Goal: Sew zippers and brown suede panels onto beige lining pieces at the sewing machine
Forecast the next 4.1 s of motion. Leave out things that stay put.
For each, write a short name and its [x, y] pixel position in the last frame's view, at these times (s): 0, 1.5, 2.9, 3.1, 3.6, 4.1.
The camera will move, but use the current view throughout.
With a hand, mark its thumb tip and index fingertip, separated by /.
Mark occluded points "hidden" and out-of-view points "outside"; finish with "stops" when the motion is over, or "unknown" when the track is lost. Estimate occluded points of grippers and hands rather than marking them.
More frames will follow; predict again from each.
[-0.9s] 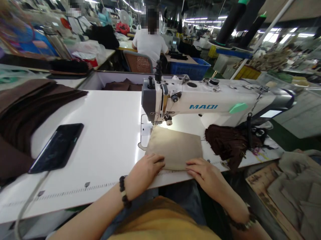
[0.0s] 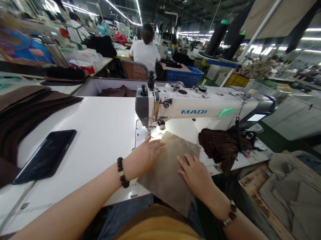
beige lining piece: [170, 170] [175, 159] [181, 162] [178, 169] [171, 163] [166, 157]
left hand: [157, 155]/[166, 153] [156, 177]/[159, 171] [148, 166]/[154, 161] [149, 155]/[156, 150] [151, 150]/[151, 140] [152, 165]/[155, 156]
right hand: [181, 170]/[178, 157] [178, 180]/[173, 174] [179, 179]/[165, 170] [164, 168]/[158, 162] [156, 154]/[150, 144] [154, 146]/[150, 137]

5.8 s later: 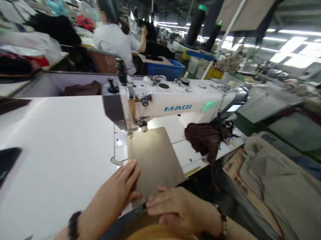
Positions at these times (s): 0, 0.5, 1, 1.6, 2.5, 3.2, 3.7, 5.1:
beige lining piece: [154, 160] [153, 161] [154, 159] [155, 156] [155, 157] [155, 160] [154, 169] [159, 161]
brown zipper with brass pull: hidden hidden hidden [136, 166] [136, 165] [137, 167] [134, 177] [143, 168]
left hand: [142, 188]/[142, 168] [138, 195]/[141, 172] unknown
right hand: [162, 213]/[152, 205] [215, 132]/[209, 131] [217, 127]/[212, 128] [143, 175]/[135, 177] [139, 172]/[130, 173] [137, 151]/[134, 141] [138, 160]/[134, 149] [142, 154]/[135, 143]

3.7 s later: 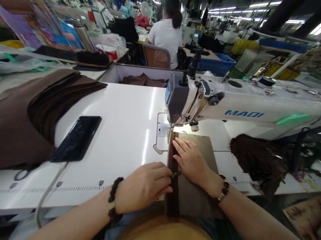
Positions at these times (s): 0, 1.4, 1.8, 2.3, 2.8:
beige lining piece: [194, 171] [197, 164] stops
brown zipper with brass pull: [173, 171] [179, 165] stops
left hand: [174, 186]/[170, 185] [172, 150]/[174, 142] [182, 196]/[186, 187] [187, 203]/[187, 201] [186, 204]/[187, 202]

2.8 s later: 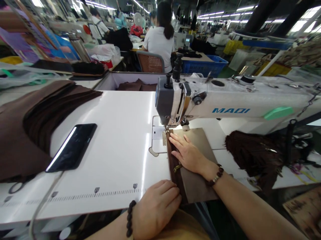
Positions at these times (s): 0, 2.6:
left hand: [181, 204]/[183, 202] outside/[9, 100]

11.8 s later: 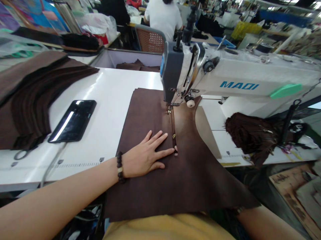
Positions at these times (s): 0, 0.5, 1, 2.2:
brown zipper with brass pull: [174, 132] [174, 132] [174, 132] [174, 125]
brown suede panel: [168, 160] [167, 159] [162, 154] [163, 149]
left hand: [164, 165]/[174, 150] [168, 167]/[175, 157] [167, 170]/[174, 159] [171, 159]/[176, 148]

